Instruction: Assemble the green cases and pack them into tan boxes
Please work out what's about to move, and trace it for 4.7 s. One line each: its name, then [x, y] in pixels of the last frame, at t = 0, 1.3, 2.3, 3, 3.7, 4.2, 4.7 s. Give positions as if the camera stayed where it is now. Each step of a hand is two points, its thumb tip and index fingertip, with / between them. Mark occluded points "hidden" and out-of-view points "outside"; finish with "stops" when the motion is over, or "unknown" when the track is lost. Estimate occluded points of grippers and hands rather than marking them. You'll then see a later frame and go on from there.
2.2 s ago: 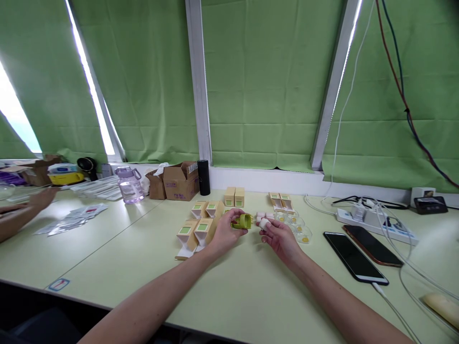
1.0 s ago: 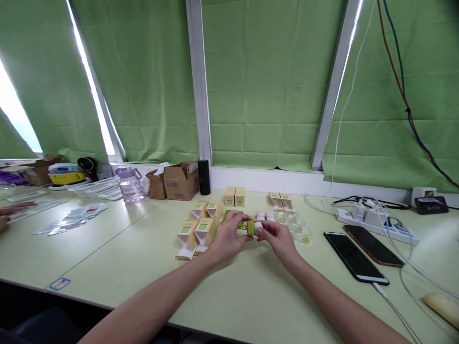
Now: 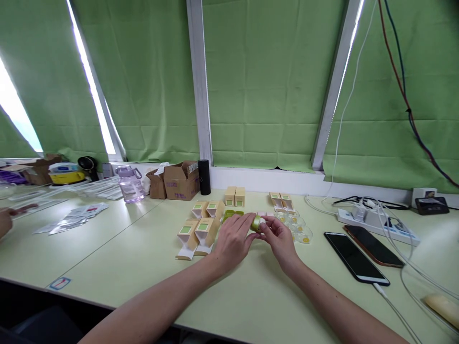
small white insert: [262, 223] [256, 229] [259, 229] [256, 229] stops
right hand: [261, 223]/[260, 220] [258, 233]/[251, 221] [260, 233]/[254, 220] [260, 233]/[252, 219] [260, 233]/[252, 221] [260, 233]/[252, 221] [259, 232]/[257, 218]

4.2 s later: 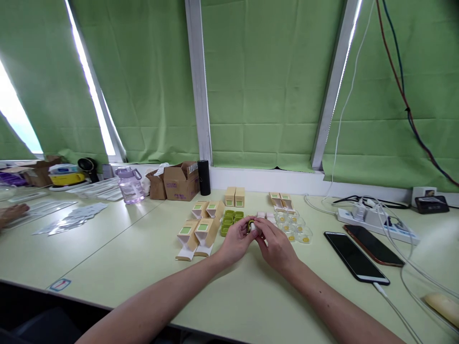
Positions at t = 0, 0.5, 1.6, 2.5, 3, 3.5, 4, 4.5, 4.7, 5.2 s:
green plastic case: [250, 226] [253, 223] [257, 224] [253, 224] [243, 214] [240, 212] stops
small white insert: [253, 227] [255, 227] hidden hidden [249, 217] [247, 215] stops
clear plastic cover with yellow dot: hidden hidden hidden hidden hidden [264, 239] [256, 243] [261, 223] stops
left hand: [261, 231]/[259, 219] [256, 227]/[256, 216] [247, 231]/[258, 220] [252, 230]/[254, 218] [246, 214]/[248, 217] [244, 212]/[245, 217] stops
right hand: [260, 233]/[252, 221] [259, 232]/[257, 218] [263, 221]/[261, 218] [265, 220]/[260, 228] [290, 233]/[293, 233] [270, 244]/[268, 247] [262, 251]/[258, 235] [268, 224]/[259, 217] [267, 227]/[261, 214] [258, 232]/[263, 216]

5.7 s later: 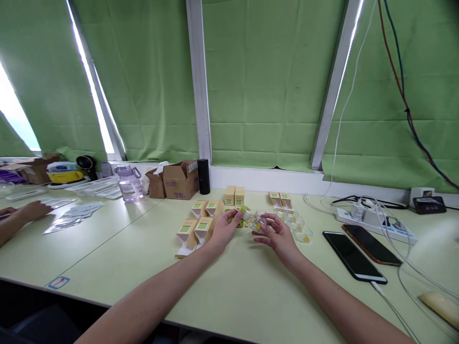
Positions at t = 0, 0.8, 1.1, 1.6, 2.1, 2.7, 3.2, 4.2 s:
green plastic case: [242, 212] [247, 216] [250, 218] [252, 224] [253, 224] [256, 222] stops
left hand: [243, 211]/[246, 216] [249, 216]/[249, 218] [253, 219]/[252, 220] [255, 226]/[251, 222] [253, 224]/[251, 218] [257, 233]/[251, 216] [255, 231]/[252, 217] [252, 226]/[249, 219]
right hand: [261, 224]/[262, 218] [269, 221]/[263, 218] [260, 228]/[261, 219] [256, 235]/[256, 222] [255, 233]/[258, 219] [258, 227]/[261, 217] [259, 225]/[260, 217] [268, 220]/[265, 213]

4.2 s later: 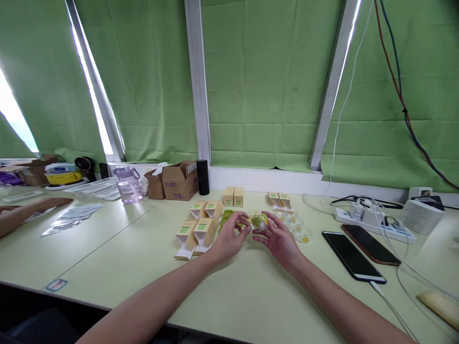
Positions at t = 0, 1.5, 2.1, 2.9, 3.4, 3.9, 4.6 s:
green plastic case: [257, 222] [252, 225] [255, 234] [258, 243] stops
clear plastic cover with yellow dot: [260, 226] [253, 231] [256, 242] [258, 250] stops
tan box with green label: [274, 200] [274, 200] [274, 200] [272, 199] [261, 188] [246, 194] [263, 214]
left hand: [251, 227]/[248, 220] [253, 236]/[250, 220] [259, 247]/[255, 234] [245, 222]/[246, 220] [240, 209]/[239, 206] [245, 201]/[248, 204] [249, 221]/[251, 206]
right hand: [268, 221]/[264, 214] [261, 238]/[261, 216] [279, 210]/[272, 205] [271, 206]/[269, 206] [265, 206]/[255, 194] [258, 232]/[239, 217] [266, 221]/[262, 203]

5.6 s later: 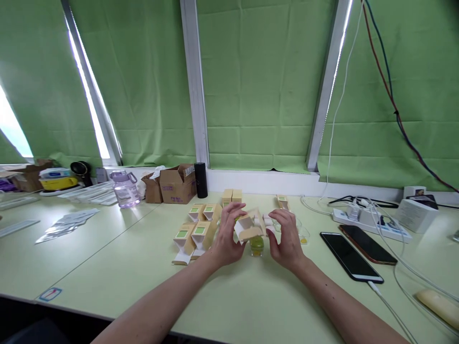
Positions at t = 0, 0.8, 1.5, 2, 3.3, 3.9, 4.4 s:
left hand: [248, 234]/[248, 216] [246, 219]/[237, 204] [246, 218]/[241, 208] [252, 232]/[252, 214] [250, 228]/[254, 216] [250, 231]/[253, 211] [257, 240]/[253, 211]
right hand: [271, 230]/[269, 216] [266, 233]/[264, 215] [264, 229]/[257, 216] [264, 228]/[260, 213] [261, 228]/[259, 214] [263, 224]/[262, 212] [264, 224]/[264, 211]

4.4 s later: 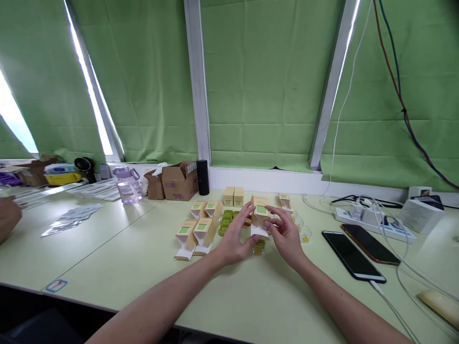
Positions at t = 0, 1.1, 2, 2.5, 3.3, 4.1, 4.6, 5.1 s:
tan box with green label: [260, 217] [254, 213] [256, 212] [256, 212] [256, 212] [256, 204] [245, 202] [242, 210]
left hand: [259, 237]/[256, 208] [250, 221]/[249, 212] [252, 225]/[251, 211] [251, 224]/[250, 212] [251, 224]/[251, 216] [250, 223]/[250, 207] [249, 217]/[245, 212] [243, 215]/[238, 207]
right hand: [267, 221]/[266, 208] [264, 228]/[260, 212] [264, 225]/[262, 211] [264, 225]/[261, 212] [264, 224]/[260, 215] [259, 231]/[254, 217] [258, 239]/[251, 218] [260, 240]/[254, 230]

